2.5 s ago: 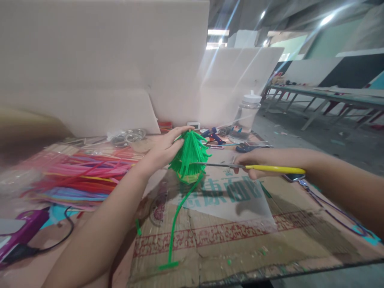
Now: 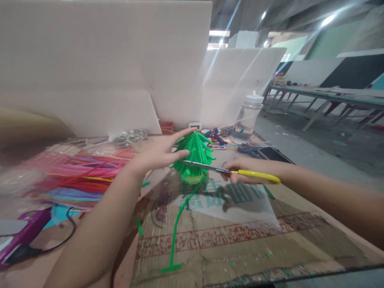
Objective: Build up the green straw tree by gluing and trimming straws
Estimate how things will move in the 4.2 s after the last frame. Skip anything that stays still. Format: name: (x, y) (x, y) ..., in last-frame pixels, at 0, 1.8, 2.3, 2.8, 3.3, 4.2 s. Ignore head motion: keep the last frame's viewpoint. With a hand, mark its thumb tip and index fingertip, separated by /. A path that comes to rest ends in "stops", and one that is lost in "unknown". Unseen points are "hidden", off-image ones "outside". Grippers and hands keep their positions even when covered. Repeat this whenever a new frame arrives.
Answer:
green straw tree: (194, 158) (189, 155) (191, 149) (191, 151) (178, 143) (180, 144)
scissors with yellow and red handles: (232, 172) (234, 159) (230, 147) (232, 153) (227, 152) (219, 156)
left hand: (191, 153)/(195, 129) (187, 144)/(190, 126) (189, 132)/(194, 120) (195, 137)/(194, 127) (184, 131)/(184, 125) (191, 134)/(190, 127)
right hand: (227, 182)/(228, 182) (232, 169)/(229, 168) (234, 157)/(225, 158) (236, 164)/(227, 161) (228, 160)/(218, 160) (218, 161)/(214, 163)

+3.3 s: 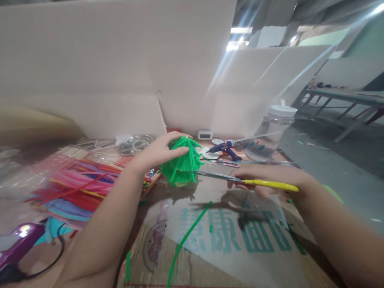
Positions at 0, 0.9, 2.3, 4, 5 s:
green straw tree: (182, 162) (184, 165) (187, 164) (196, 168) (196, 168)
scissors with yellow and red handles: (243, 182) (232, 183) (234, 192) hidden (238, 184)
left hand: (190, 150)/(191, 140) (198, 155)/(198, 144) (193, 148)/(195, 139) (199, 149)/(207, 142) (198, 149)/(207, 142)
right hand: (243, 195)/(230, 188) (229, 192)/(224, 191) (238, 209)/(226, 198) unknown

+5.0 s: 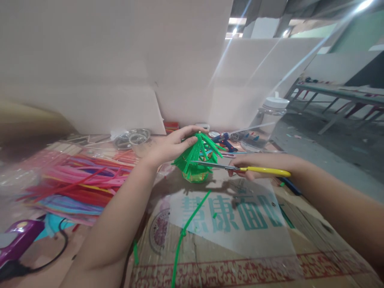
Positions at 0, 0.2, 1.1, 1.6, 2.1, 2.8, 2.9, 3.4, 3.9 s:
green straw tree: (197, 158) (198, 158) (198, 158) (196, 160) (196, 161) (199, 160) (197, 160) (197, 162) (193, 164)
scissors with yellow and red handles: (239, 169) (239, 170) (241, 178) (226, 190) stops
left hand: (200, 139)/(207, 132) (200, 139)/(207, 132) (199, 139)/(206, 132) (200, 140)/(203, 131) (181, 139)/(185, 135) (175, 155)/(180, 152) (171, 151)/(172, 148) (180, 157)/(182, 143) (192, 148)/(187, 135)
right hand: (238, 175)/(230, 176) (235, 172)/(230, 177) (241, 189)/(236, 187) (231, 196)/(215, 185) (231, 191)/(224, 184) (214, 152)/(210, 146) (216, 153)/(211, 151) (207, 178)/(208, 179) (196, 182)/(193, 187)

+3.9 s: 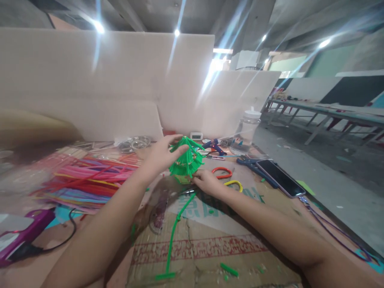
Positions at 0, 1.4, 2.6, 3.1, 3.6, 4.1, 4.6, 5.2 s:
green straw tree: (187, 160) (189, 159) (200, 154) (203, 154) stops
left hand: (185, 145)/(182, 136) (187, 145)/(185, 140) (204, 147)/(208, 140) (204, 146)/(210, 140) (205, 147)/(211, 140) stops
right hand: (190, 178)/(187, 183) (220, 159)/(213, 157) (222, 143)/(214, 140) (224, 146)/(218, 142) (223, 147)/(218, 144) (223, 147)/(220, 145) (222, 149)/(218, 144) (221, 149)/(220, 147)

